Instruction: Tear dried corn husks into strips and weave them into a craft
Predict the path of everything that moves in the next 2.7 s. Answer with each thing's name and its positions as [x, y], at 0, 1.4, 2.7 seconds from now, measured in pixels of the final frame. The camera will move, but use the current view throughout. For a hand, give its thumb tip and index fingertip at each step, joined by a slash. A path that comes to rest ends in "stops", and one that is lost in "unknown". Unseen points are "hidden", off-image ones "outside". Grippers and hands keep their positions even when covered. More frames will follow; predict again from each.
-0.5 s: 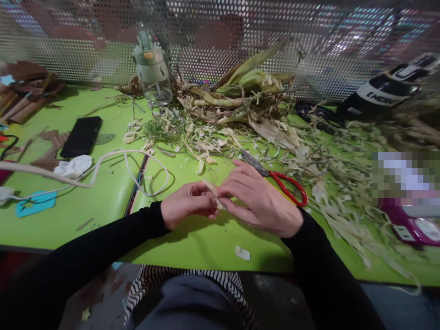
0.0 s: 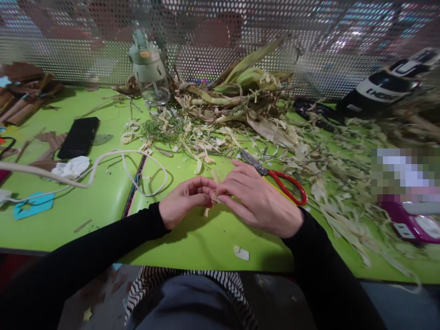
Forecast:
left hand: [216, 199]/[217, 189] [220, 190]/[214, 189] [216, 188]/[211, 186]
right hand: [220, 195]/[219, 196] [222, 193]/[220, 197] [222, 185]/[220, 183]

